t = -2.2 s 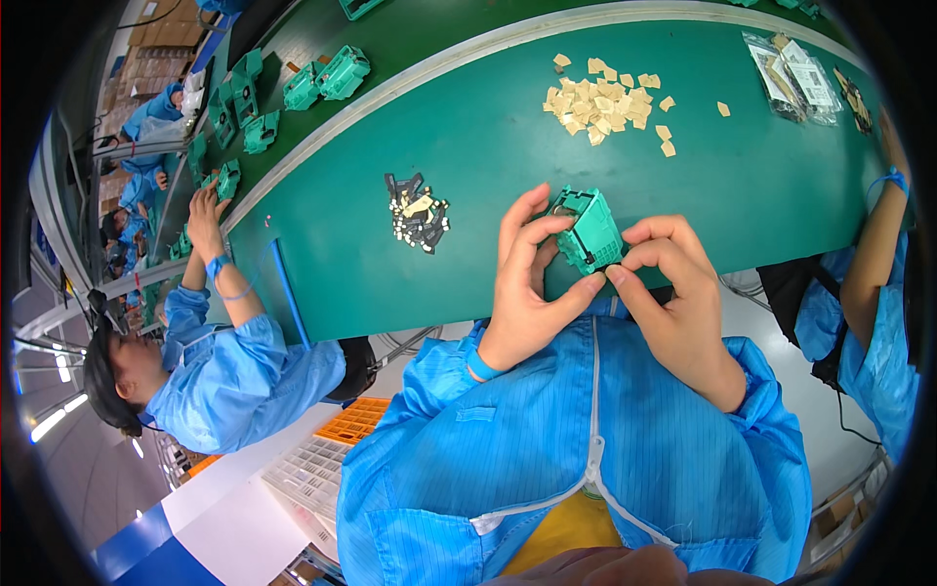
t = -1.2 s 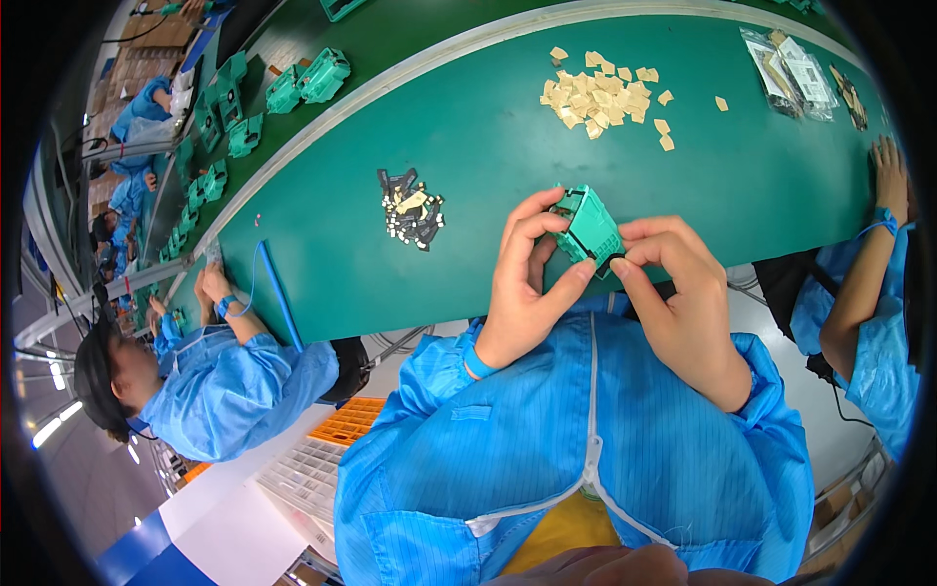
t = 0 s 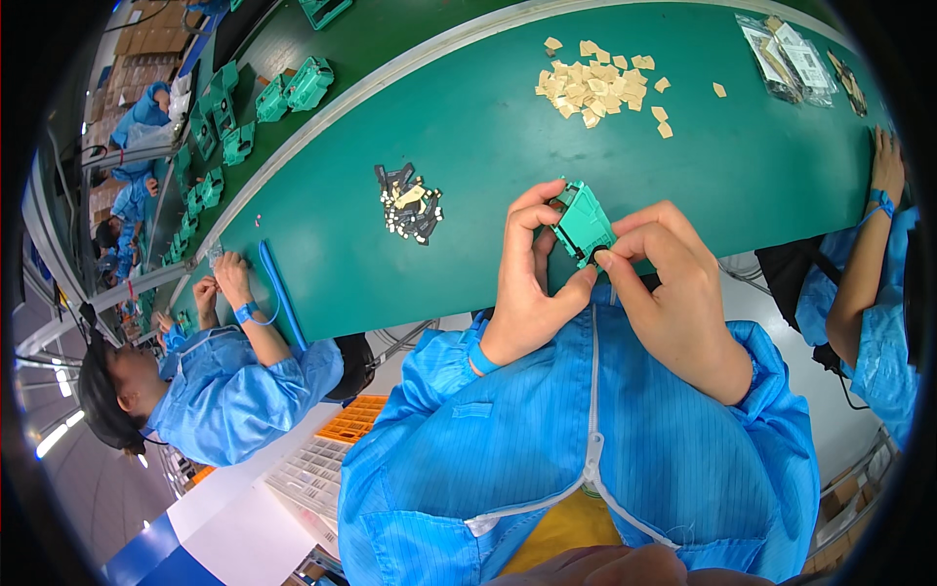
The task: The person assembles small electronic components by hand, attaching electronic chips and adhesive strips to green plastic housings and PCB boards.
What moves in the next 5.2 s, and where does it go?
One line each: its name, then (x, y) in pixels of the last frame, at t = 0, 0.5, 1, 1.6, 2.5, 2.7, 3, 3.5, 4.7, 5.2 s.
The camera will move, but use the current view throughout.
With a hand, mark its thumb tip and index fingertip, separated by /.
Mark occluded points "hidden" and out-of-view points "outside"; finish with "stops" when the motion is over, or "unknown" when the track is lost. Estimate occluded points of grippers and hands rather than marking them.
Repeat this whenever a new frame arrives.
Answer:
green plastic housing: (583, 224) (581, 226) (588, 229) (592, 226) outside outside stops
black adhesive circuit strip: hidden hidden hidden hidden hidden (401, 188) (400, 175) (604, 136) (641, 98) (654, 95)
left hand: (586, 272)/(563, 213) (583, 280)/(563, 215) (596, 285)/(574, 203) (618, 272)/(573, 191) (400, 209)/(393, 205) (405, 184)/(397, 184) (393, 180)/(388, 182) (580, 155)/(581, 140) (634, 113)/(632, 93) (645, 107)/(643, 93)
right hand: (608, 255)/(628, 258) (610, 255)/(627, 260) (599, 248)/(609, 198) (644, 192)/(622, 169) outside (616, 47)/(610, 44) (645, 174)/(639, 174) (611, 141)/(602, 147) (651, 110)/(644, 100) (662, 104)/(657, 96)

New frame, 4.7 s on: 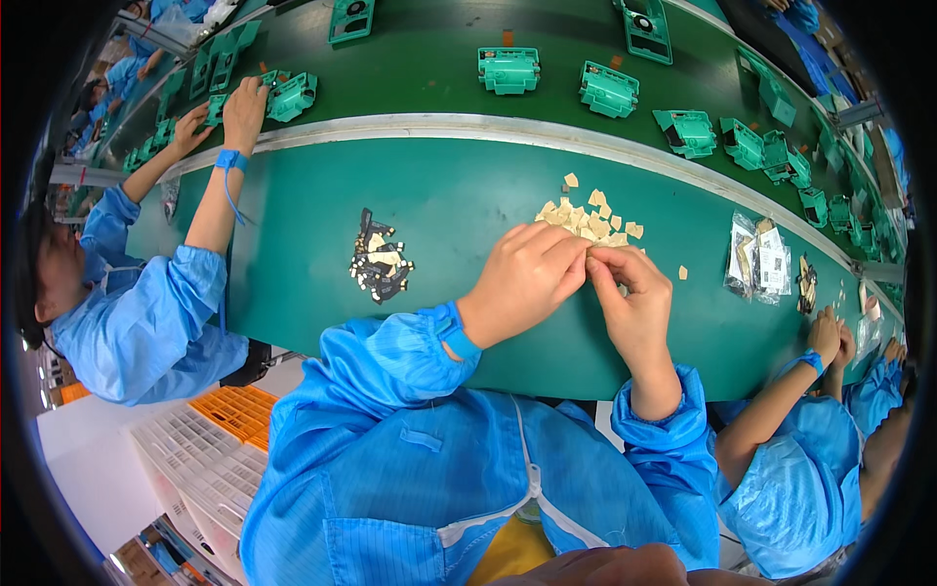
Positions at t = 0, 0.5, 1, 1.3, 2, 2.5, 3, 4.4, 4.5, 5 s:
black adhesive circuit strip: (590, 251) (602, 252) (610, 255) (619, 255) (628, 252) (632, 254) (633, 262) (645, 252) (647, 255) (656, 261)
left hand: (577, 260)/(584, 245) (589, 260)/(593, 249) (593, 260)/(596, 253) (590, 253)/(588, 244) (601, 239)/(602, 230) (593, 232)/(588, 226) (619, 269)/(620, 257) (632, 264)/(636, 259) (633, 262)/(636, 258) (637, 266)/(647, 264)
right hand: (593, 263)/(592, 253) (606, 261)/(605, 253) (614, 266)/(616, 260) (628, 256)/(625, 245) (635, 253)/(635, 241) (639, 257)/(639, 245) (637, 264)/(643, 247) (666, 251)/(672, 251) (661, 246)/(667, 249) (683, 229)/(673, 239)

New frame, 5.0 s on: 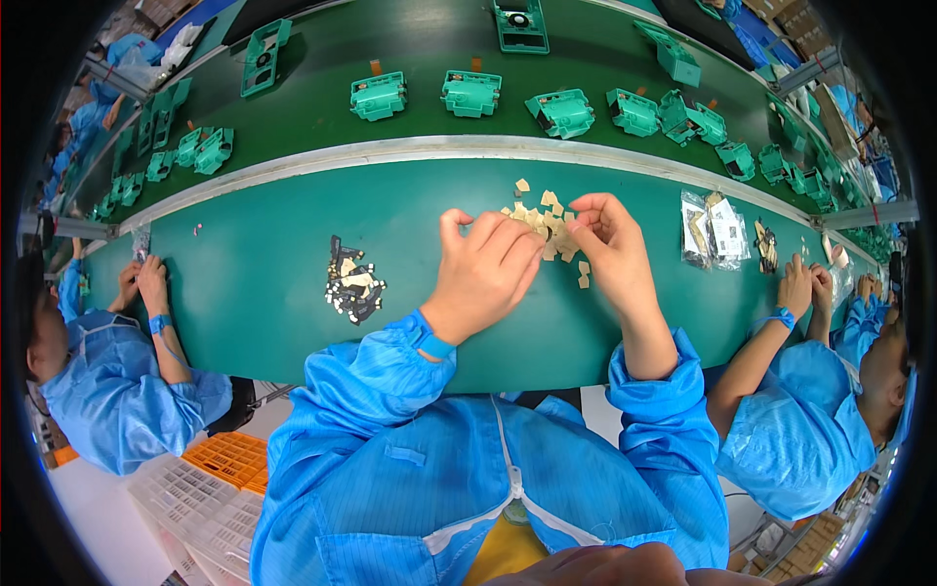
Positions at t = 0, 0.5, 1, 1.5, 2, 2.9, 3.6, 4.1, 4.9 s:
green plastic housing: (678, 117) (678, 117) (681, 118) (639, 185) (537, 334) (521, 321) stops
green plastic housing: (632, 113) (632, 113) (632, 113) (632, 113) (632, 113) (622, 119) (593, 132) stops
black adhesive circuit strip: (548, 240) (557, 244) (566, 248) hidden hidden (513, 290) (567, 339) (562, 342) (557, 341)
left hand: (532, 250)/(537, 245) (541, 255)/(550, 247) (561, 261)/(562, 238) (552, 245)/(556, 224) (521, 356)/(526, 309) (519, 356)/(518, 302) (526, 357)/(529, 309) (527, 354)/(530, 317) (523, 348)/(528, 319)
right hand: (574, 205)/(569, 219) (560, 228)/(568, 246) (678, 103)/(717, 88) (665, 172)/(674, 132) (578, 280)/(578, 233) (632, 147)/(652, 120) (559, 341)/(576, 343) (554, 350)/(570, 346) (547, 349)/(564, 345)

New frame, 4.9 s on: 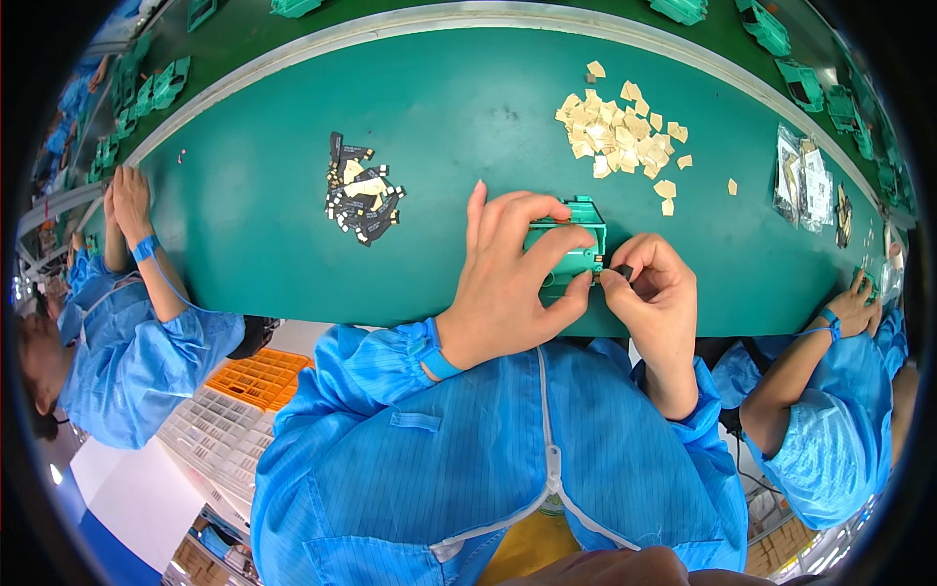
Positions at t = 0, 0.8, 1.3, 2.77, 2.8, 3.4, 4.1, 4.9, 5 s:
green plastic housing: (568, 243) (569, 242) (569, 241) (576, 282) (575, 284) (586, 289) (582, 282) (572, 286) (565, 283)
black adhesive circuit strip: (616, 272) (616, 272) (615, 272) (574, 309) (572, 310) (579, 312) (573, 308) (593, 274) (590, 271)
right hand: (602, 281)/(625, 281) (603, 279)/(627, 281) (606, 278)/(626, 282) (585, 312)/(595, 314) (585, 313)/(596, 314) (585, 322)/(597, 317) (581, 313)/(607, 306) (600, 276)/(615, 228) (590, 280)/(605, 228)

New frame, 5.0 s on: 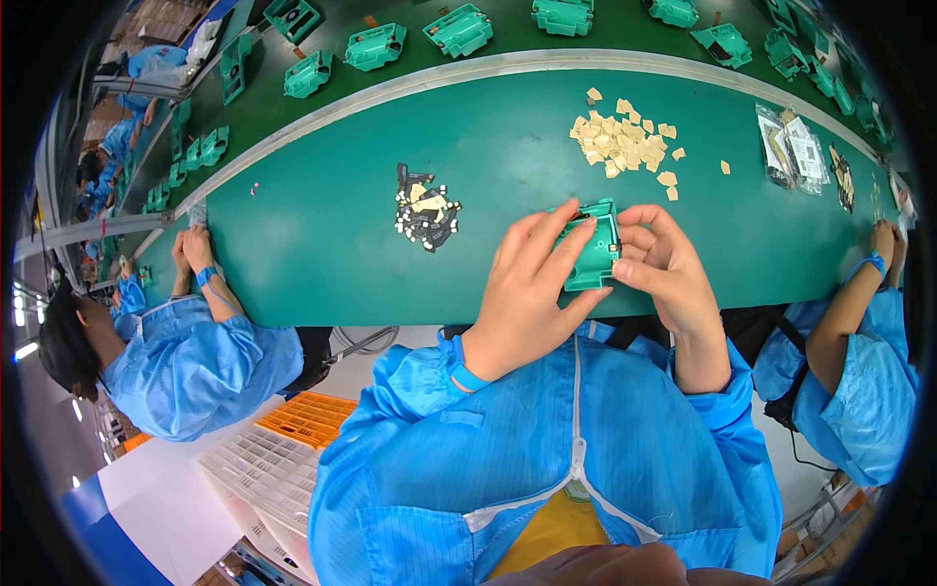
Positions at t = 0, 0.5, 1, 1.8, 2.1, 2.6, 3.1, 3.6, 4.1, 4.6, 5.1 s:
green plastic housing: (589, 245) (646, 29) (600, 12) (583, 1) stops
black adhesive circuit strip: hidden hidden hidden (430, 204) (436, 204) (437, 203) (495, 210) (626, 168) (632, 171) (618, 170) (621, 174)
left hand: (597, 292)/(593, 222) (551, 266)/(538, 224) (450, 252)/(433, 226) (417, 230)/(403, 215) (431, 222)/(422, 214) (425, 216)/(417, 210) (481, 218)/(479, 216) (620, 174)/(612, 169) (622, 175)/(612, 161) (614, 182)/(612, 168) (611, 186)/(618, 171)
right hand: (614, 258)/(621, 219) (679, 35)/(690, 34) (624, 5)/(631, 3) (650, 24)/(648, 32) (590, 246)/(583, 243) (583, 241)/(575, 248) (582, 243)/(577, 241) (632, 180)/(630, 174) (639, 182)/(636, 175) (627, 181)/(622, 170) (627, 188)/(624, 178)

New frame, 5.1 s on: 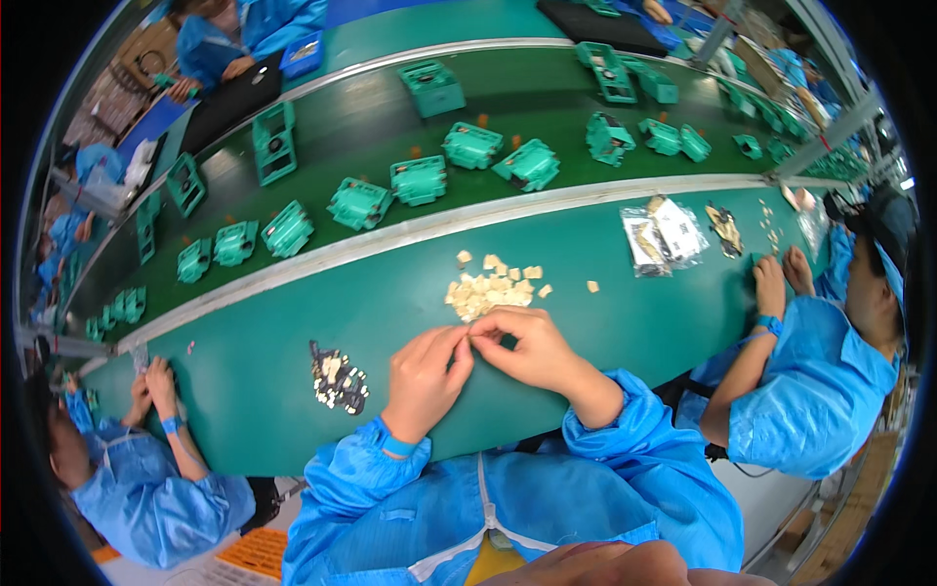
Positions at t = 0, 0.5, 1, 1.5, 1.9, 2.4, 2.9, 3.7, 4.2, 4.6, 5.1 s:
black adhesive circuit strip: (468, 331) (484, 323) (486, 327) (508, 319) (510, 297) (516, 295) (503, 316) (516, 315) (516, 310) (520, 310) (527, 311)
left hand: (463, 342)/(465, 329) (475, 339)/(474, 327) (474, 337)/(471, 330) (474, 334)/(468, 328) (474, 322)/(470, 318) (478, 323)/(477, 315) (497, 329)/(495, 309) (511, 331)/(508, 319) (511, 321)/(507, 312) (515, 322)/(515, 316) (520, 323)/(520, 317)
right hand: (477, 341)/(473, 332) (493, 337)/(490, 331) (496, 333)/(495, 327) (516, 321)/(517, 319) (521, 301)/(521, 297) (525, 299)/(518, 290) (511, 322)/(505, 310) (523, 322)/(521, 308) (527, 316)/(527, 306) (529, 317)/(530, 309) (536, 317)/(536, 309)

